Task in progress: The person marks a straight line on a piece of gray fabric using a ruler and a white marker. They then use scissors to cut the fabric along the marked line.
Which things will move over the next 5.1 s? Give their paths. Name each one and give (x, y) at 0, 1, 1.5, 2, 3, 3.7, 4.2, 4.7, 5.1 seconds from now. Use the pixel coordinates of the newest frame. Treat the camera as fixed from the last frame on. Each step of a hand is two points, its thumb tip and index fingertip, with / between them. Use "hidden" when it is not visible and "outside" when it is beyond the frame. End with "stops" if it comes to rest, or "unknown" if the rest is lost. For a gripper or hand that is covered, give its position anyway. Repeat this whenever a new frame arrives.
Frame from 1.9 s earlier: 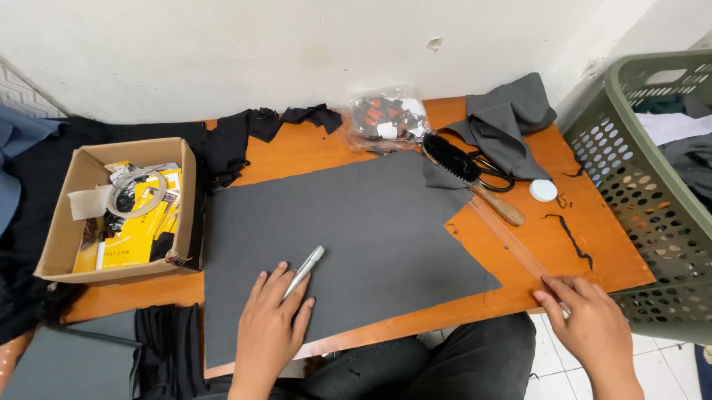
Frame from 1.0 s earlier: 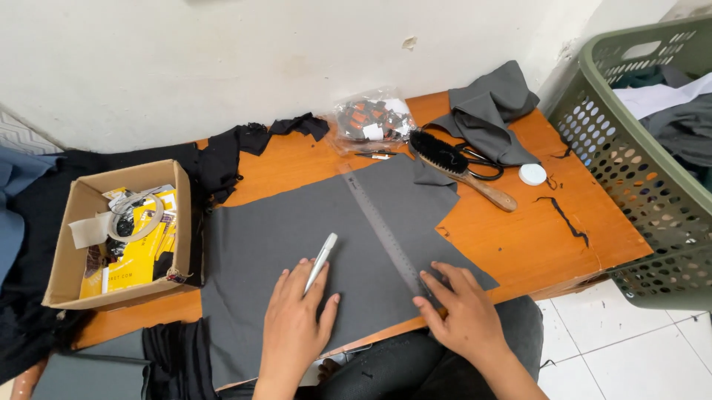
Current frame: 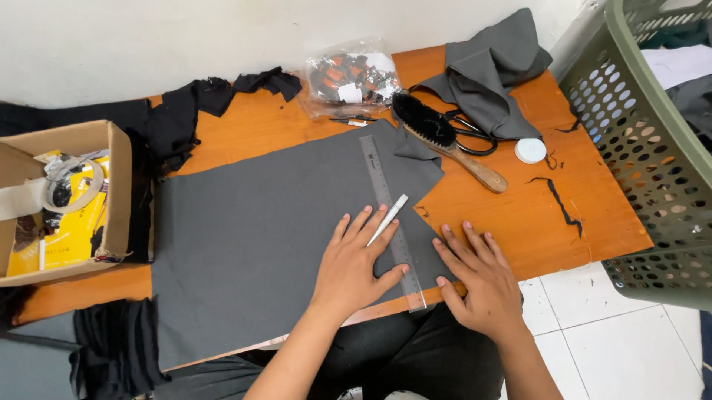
large gray fabric piece: (291, 239) (286, 254) (294, 260) (306, 245) (314, 235) (296, 236) stops
clear plastic ruler: (392, 222) (392, 222) (392, 222) (392, 222) (392, 222) (327, 241) (326, 227) (340, 222) (346, 220)
silver marker pen: (387, 220) (372, 247) (358, 256) (383, 248) (231, 248) (197, 253) stops
left hand: (406, 266)/(397, 220) (389, 294)/(386, 246) (379, 303)/(371, 255) (401, 298)/(396, 248) (262, 288)/(235, 247) (237, 290)/(207, 249) stops
right hand: (441, 277)/(434, 239) (445, 300)/(425, 286) (426, 174)/(420, 155) (514, 102)/(515, 130) (411, 249)/(399, 215) (379, 274)/(366, 238) (380, 256)/(364, 228) (388, 257)/(369, 233) (389, 257)/(370, 233)

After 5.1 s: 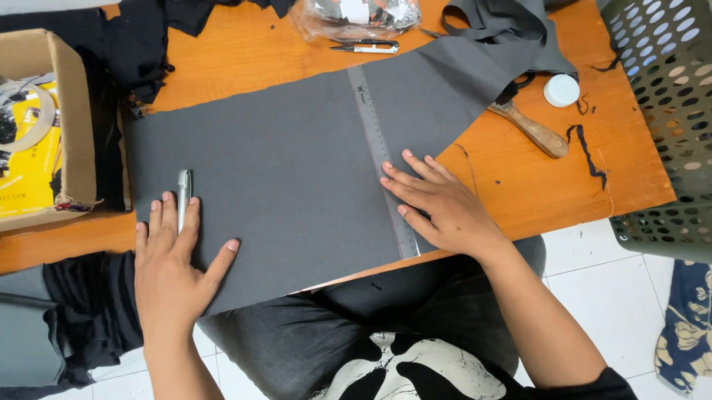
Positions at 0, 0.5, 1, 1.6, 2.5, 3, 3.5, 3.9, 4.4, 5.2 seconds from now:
clear plastic ruler: (382, 160) (386, 160) (395, 157) (411, 155) (412, 155) (411, 154) (409, 154) stops
right hand: (402, 207)/(382, 180) (406, 208)/(392, 177) (417, 211)/(403, 192) (432, 214)/(419, 193) (440, 211)/(420, 193) (439, 208)/(420, 190) (440, 207)/(419, 188) (439, 208)/(419, 188) (439, 207)/(419, 189) (449, 203)/(433, 177)

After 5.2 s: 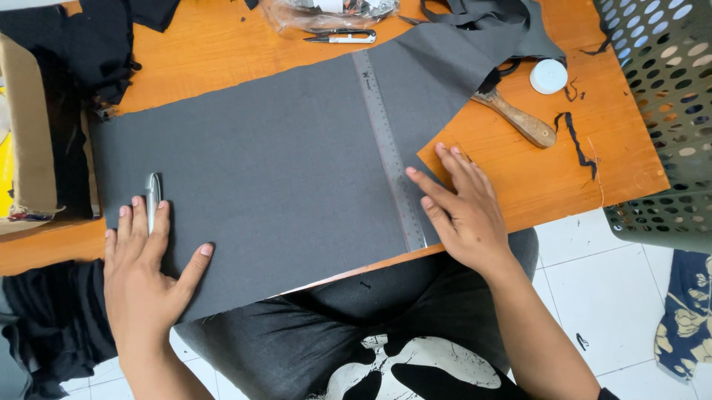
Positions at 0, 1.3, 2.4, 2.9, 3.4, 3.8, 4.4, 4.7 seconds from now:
silver marker pen: (152, 202) (437, 359) (491, 257) (486, 258) (485, 258) (485, 257) (507, 269) (517, 265)
left hand: (207, 248)/(162, 202) (419, 389)/(410, 341) (400, 269)/(403, 257) (398, 268)/(407, 257) (401, 270)/(409, 257) (405, 271)/(409, 255) (397, 242)/(399, 219) (398, 150)/(377, 133)
right hand: (427, 200)/(411, 172) (464, 397)/(419, 334) (468, 258)/(493, 271) (466, 255)/(485, 265) (467, 255)/(482, 261) (467, 251)/(483, 261) (491, 267)/(494, 228) (496, 256)/(493, 222)

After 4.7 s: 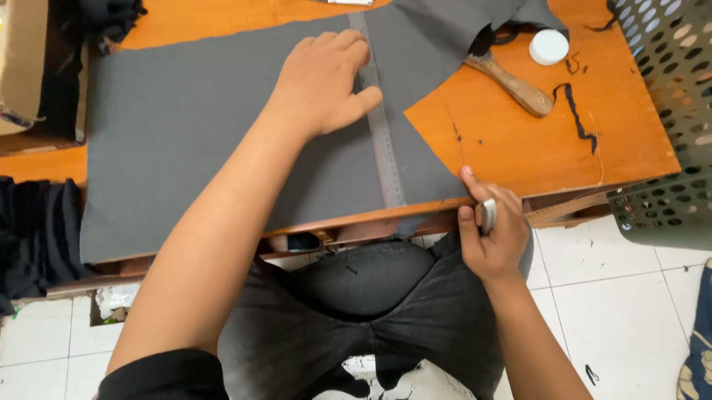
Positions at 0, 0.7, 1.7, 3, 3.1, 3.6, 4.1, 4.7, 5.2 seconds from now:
clear plastic ruler: (375, 108) (375, 122) (377, 122) stops
silver marker pen: (487, 216) (554, 32) (414, 28) outside outside outside (413, 34) outside outside
left hand: (371, 91)/(352, 74) (375, 140)/(358, 73) (367, 125)/(363, 69) (364, 125)/(361, 64) stops
right hand: (465, 204)/(465, 170) (511, 44)/(504, 85) (379, 52)/(393, 57) outside/(383, 12) outside/(381, 2) outside (377, 50)/(396, 68) outside/(378, 5) outside

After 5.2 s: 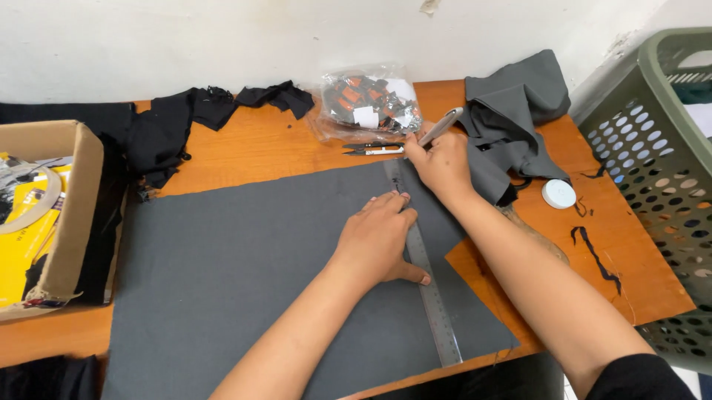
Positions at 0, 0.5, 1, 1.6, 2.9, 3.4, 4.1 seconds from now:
silver marker pen: (437, 130) (434, 152) (449, 169) (466, 213) (423, 122) (481, 228) (509, 304)
right hand: (411, 136)/(423, 155) (404, 161)/(420, 174) (420, 178)/(433, 193) (430, 221)/(452, 240) (410, 133)/(413, 153) (444, 231)/(465, 253) (462, 303)/(491, 328)

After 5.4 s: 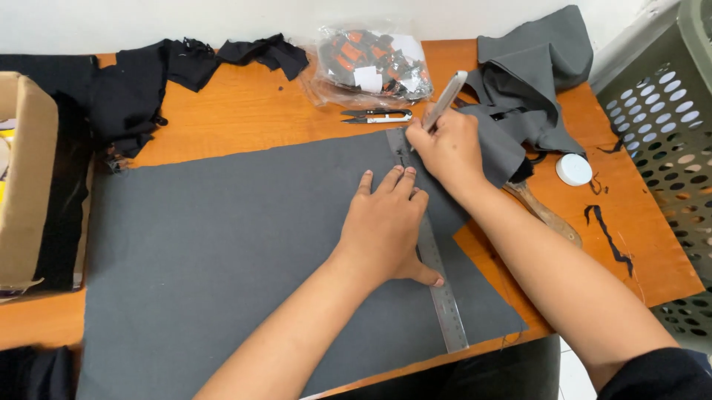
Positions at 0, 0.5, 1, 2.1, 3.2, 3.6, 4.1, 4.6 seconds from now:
silver marker pen: (442, 103) (437, 87) (470, 181) (543, 344) (541, 281) (543, 301) (540, 293) (532, 305)
right hand: (417, 122)/(431, 136) (415, 103)/(425, 123) (437, 172)/(455, 195) (481, 323)/(509, 355) (526, 274)/(479, 280) (472, 291)/(478, 290) (479, 287)/(484, 297) (473, 300)/(491, 318)

